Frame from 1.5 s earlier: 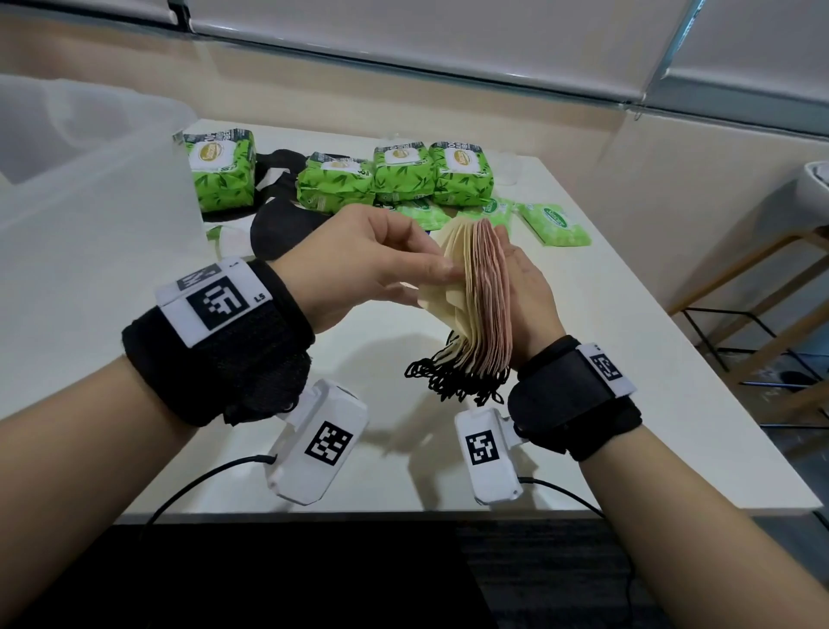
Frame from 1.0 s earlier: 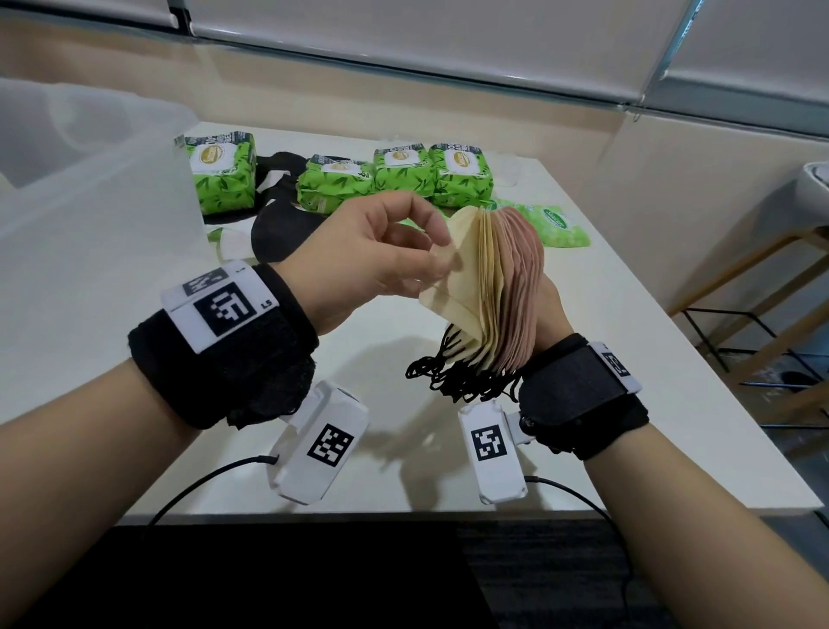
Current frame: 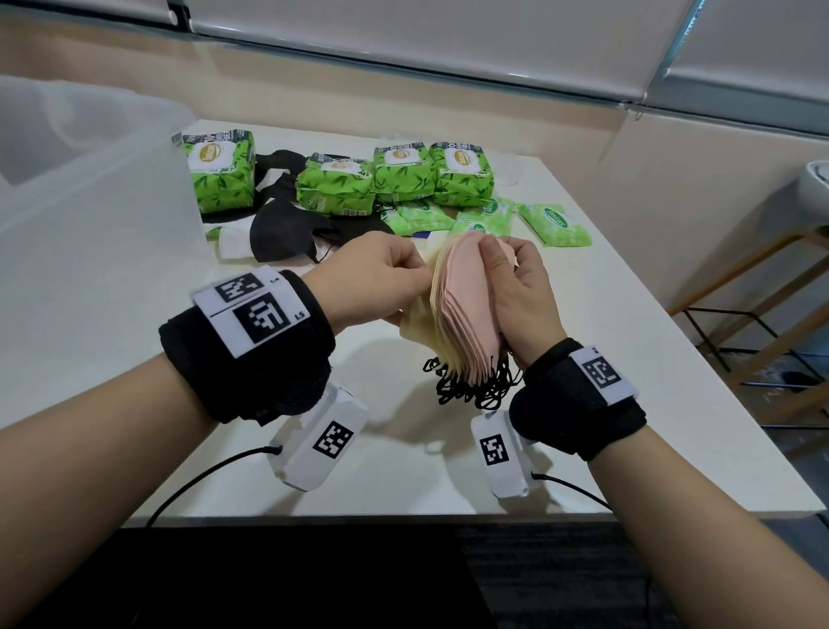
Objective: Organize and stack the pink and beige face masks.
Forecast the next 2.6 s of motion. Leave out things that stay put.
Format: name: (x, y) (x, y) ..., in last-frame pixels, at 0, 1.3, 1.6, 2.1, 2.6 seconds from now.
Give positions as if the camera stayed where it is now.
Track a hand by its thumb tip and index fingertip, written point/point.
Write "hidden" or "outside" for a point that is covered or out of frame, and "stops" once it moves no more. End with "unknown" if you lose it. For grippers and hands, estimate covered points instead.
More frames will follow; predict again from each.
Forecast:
stack of pink and beige face masks: (461, 301) (449, 297) (442, 309) (405, 293) (372, 279)
left hand: (430, 276)/(421, 289) (435, 378)/(451, 289) (388, 331)/(388, 317) (418, 320)/(406, 277) (394, 297)/(394, 263)
right hand: (485, 237)/(486, 242) (449, 254)/(449, 282) (438, 258)/(428, 273) (421, 337)/(417, 285) (449, 314)/(449, 316)

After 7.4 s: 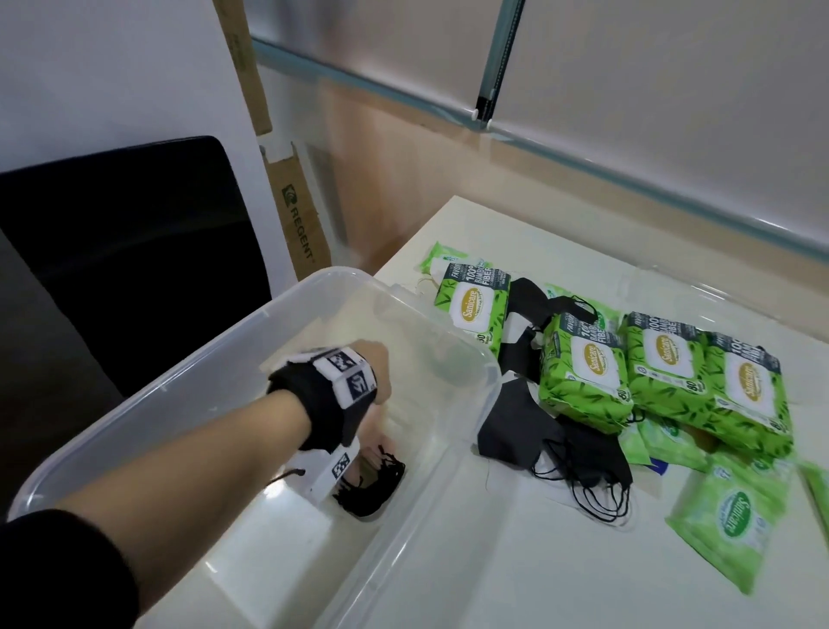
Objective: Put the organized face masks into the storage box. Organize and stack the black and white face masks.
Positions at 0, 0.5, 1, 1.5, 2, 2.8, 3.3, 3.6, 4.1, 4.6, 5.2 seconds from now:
large green wet wipes pack: (471, 306) (471, 306) (460, 318) (478, 316) (611, 321) (753, 584) stops
large green wet wipes pack: (587, 370) (587, 370) (602, 360) (600, 345) outside outside stops
bunch of black and white face masks: (551, 441) (551, 441) (551, 441) (551, 441) (551, 441) (605, 441) (528, 425) (567, 401) (599, 415) (686, 405) (781, 481)
black face mask: hidden hidden hidden hidden hidden hidden hidden hidden hidden (641, 359) (697, 512)

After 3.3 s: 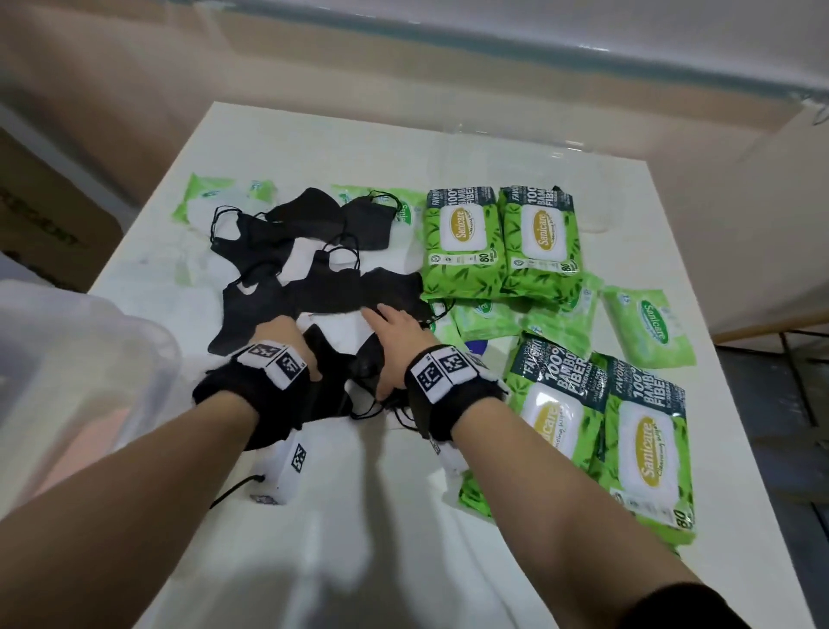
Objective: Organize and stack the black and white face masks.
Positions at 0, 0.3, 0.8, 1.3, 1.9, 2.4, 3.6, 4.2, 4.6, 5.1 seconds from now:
bunch of black and white face masks: (343, 361) (369, 321) (403, 324) (440, 297) (468, 375) (509, 363) (626, 342) (608, 340) (604, 348) (621, 370)
black face mask: hidden hidden hidden (379, 263) (396, 446) (401, 437) (446, 330) (472, 397) (493, 397) (505, 408)
left hand: (318, 378)/(293, 348) (343, 304)/(320, 282) (347, 328)/(335, 315) (370, 264)/(353, 218) (470, 376)/(483, 324) (551, 359)/(507, 292) (400, 357)/(388, 273) (511, 353)/(515, 268) (528, 323)/(507, 307) (552, 330)/(524, 320)
right hand: (382, 391)/(364, 308) (401, 339)/(392, 324) (432, 311)/(439, 299) (510, 297)/(504, 282) (478, 321)/(434, 302) (533, 310)/(474, 288) (612, 320)/(622, 294) (574, 332)/(550, 309) (559, 350)/(542, 330) (587, 325)/(503, 314)

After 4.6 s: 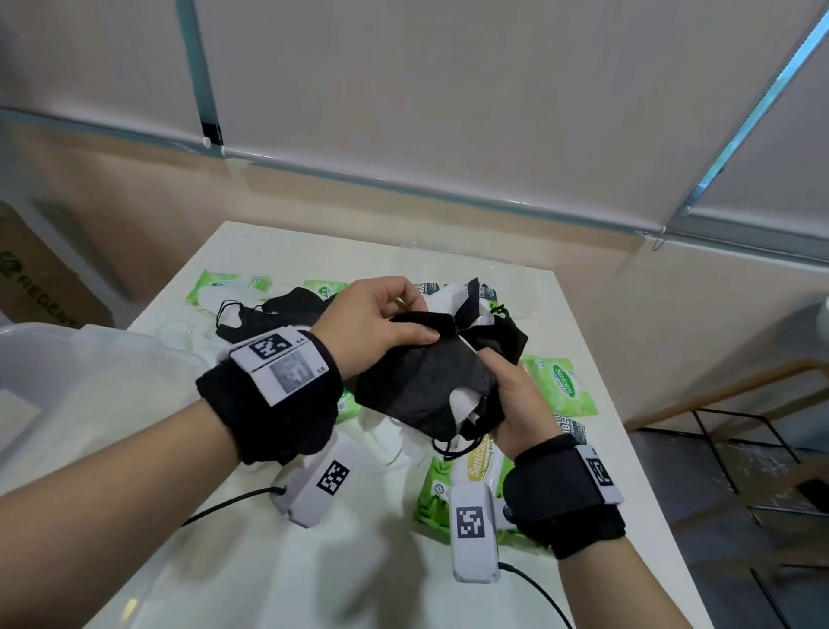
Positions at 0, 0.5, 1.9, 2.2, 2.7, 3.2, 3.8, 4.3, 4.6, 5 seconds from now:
bunch of black and white face masks: (482, 350) (483, 352) (477, 363) (476, 369) (480, 380) (476, 396) (460, 402) (460, 402) (458, 398) (450, 400)
black face mask: (421, 376) (426, 378) (425, 387) (427, 385) (412, 349) (352, 343) (341, 382) (341, 432) (351, 421) (352, 410)
white face mask: hidden hidden hidden hidden hidden (433, 392) (419, 445) (363, 378) (374, 351) (392, 356)
left hand: (439, 335)/(425, 321) (449, 334)/(432, 326) (435, 351)/(434, 342) (443, 348)/(447, 338) (406, 313)/(396, 313) (315, 311)/(351, 306) (459, 397)/(429, 401) (348, 363)/(370, 361) (392, 358)/(388, 340) (420, 351)/(408, 338)
right hand: (460, 354)/(453, 349) (466, 331)/(427, 333) (446, 342)/(424, 347) (477, 336)/(440, 331) (464, 368)/(442, 354) (468, 394)/(469, 369) (450, 383)/(441, 370) (464, 387)/(457, 376) (467, 390)/(460, 382) (445, 396)/(435, 380)

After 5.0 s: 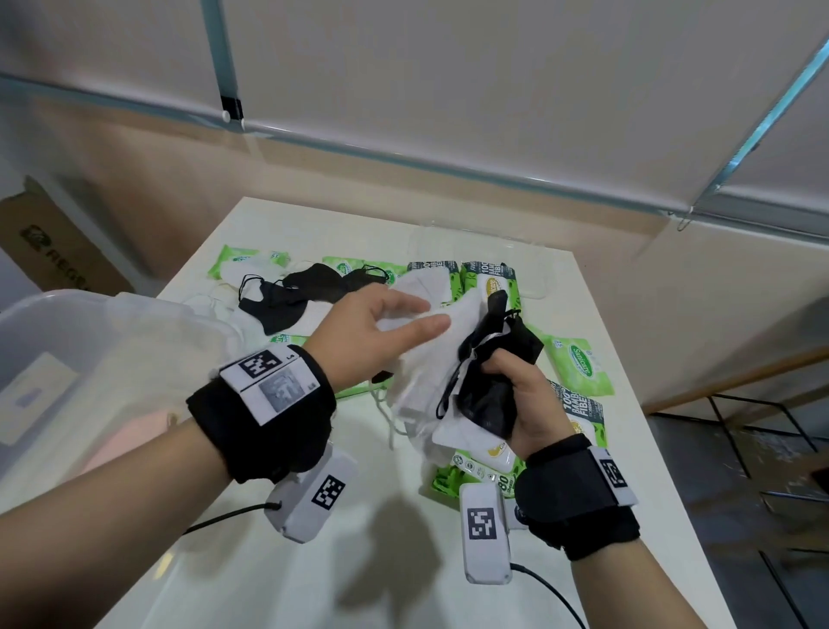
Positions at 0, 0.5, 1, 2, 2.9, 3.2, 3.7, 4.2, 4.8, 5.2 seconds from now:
bunch of black and white face masks: (477, 370) (472, 382) (459, 405) (405, 455) (380, 449) (384, 452) (391, 444) (395, 446) (398, 446) (420, 418)
black face mask: (381, 376) hidden hidden hidden hidden hidden hidden (306, 458) (314, 450) (319, 445)
white face mask: (421, 324) (415, 366) (412, 389) (358, 443) (336, 457) (340, 453) (346, 435) (345, 426) (354, 433) (343, 412)
left hand: (450, 318)/(436, 308) (444, 334)/(428, 341) (426, 360)/(427, 361) (367, 427)/(373, 423) (358, 427)/(351, 418) (354, 424)/(350, 422) (375, 409)/(368, 407) (351, 400)/(362, 405) (384, 410)/(378, 413) (341, 374)/(337, 385)
right hand: (471, 365)/(460, 351) (464, 361)/(451, 346) (463, 386)/(454, 383) (404, 449)/(400, 437) (369, 440)/(362, 418) (375, 442)/(366, 425) (383, 431)/(374, 412) (399, 424)/(391, 438) (387, 428)/(381, 409) (419, 398)/(425, 388)

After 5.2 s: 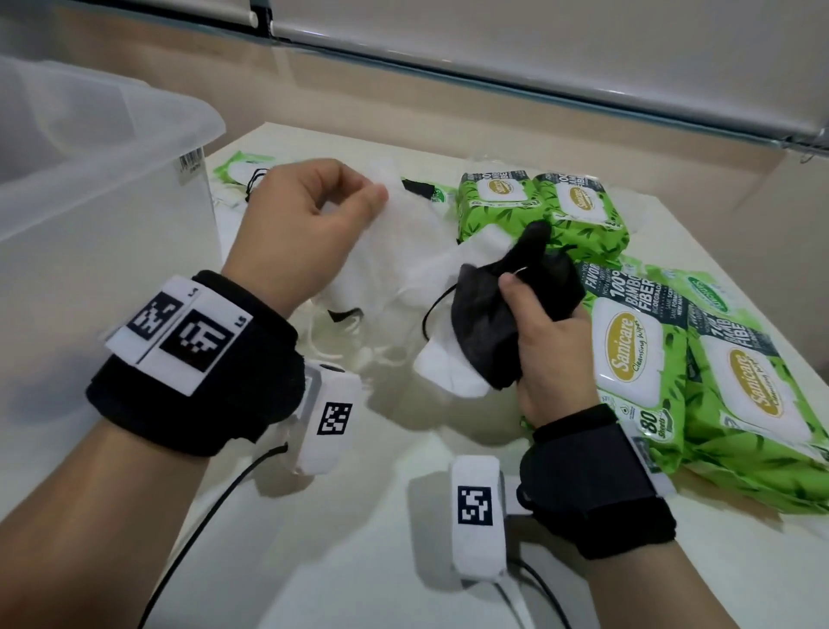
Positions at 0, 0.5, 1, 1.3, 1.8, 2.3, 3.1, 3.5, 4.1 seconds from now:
bunch of black and white face masks: (499, 311) (582, 296) (546, 307) (543, 319) (525, 344) (539, 320) (525, 340) (525, 346) (531, 336)
black face mask: (343, 314) (342, 340) (329, 342) (353, 362) (350, 342) (347, 325) hidden hidden (394, 371)
white face mask: (386, 259) (415, 310) (405, 314) (426, 333) (414, 347) (396, 254) (452, 244) (478, 275) (424, 296)
left hand: (387, 182)/(379, 205) (439, 231)/(422, 254) (426, 239)/(410, 258) (463, 263)/(441, 277) (485, 281)/(471, 291) (390, 223)/(411, 220) (426, 271)/(460, 255) (536, 315)/(494, 312) (434, 253)/(424, 271)
right hand: (501, 274)/(509, 263) (595, 271)/(635, 216) (529, 276)/(563, 291) (520, 298)/(499, 275) (456, 309)/(474, 289) (539, 269)/(568, 293) (500, 287)/(519, 291) (500, 282)/(503, 295) (519, 267)/(532, 276)

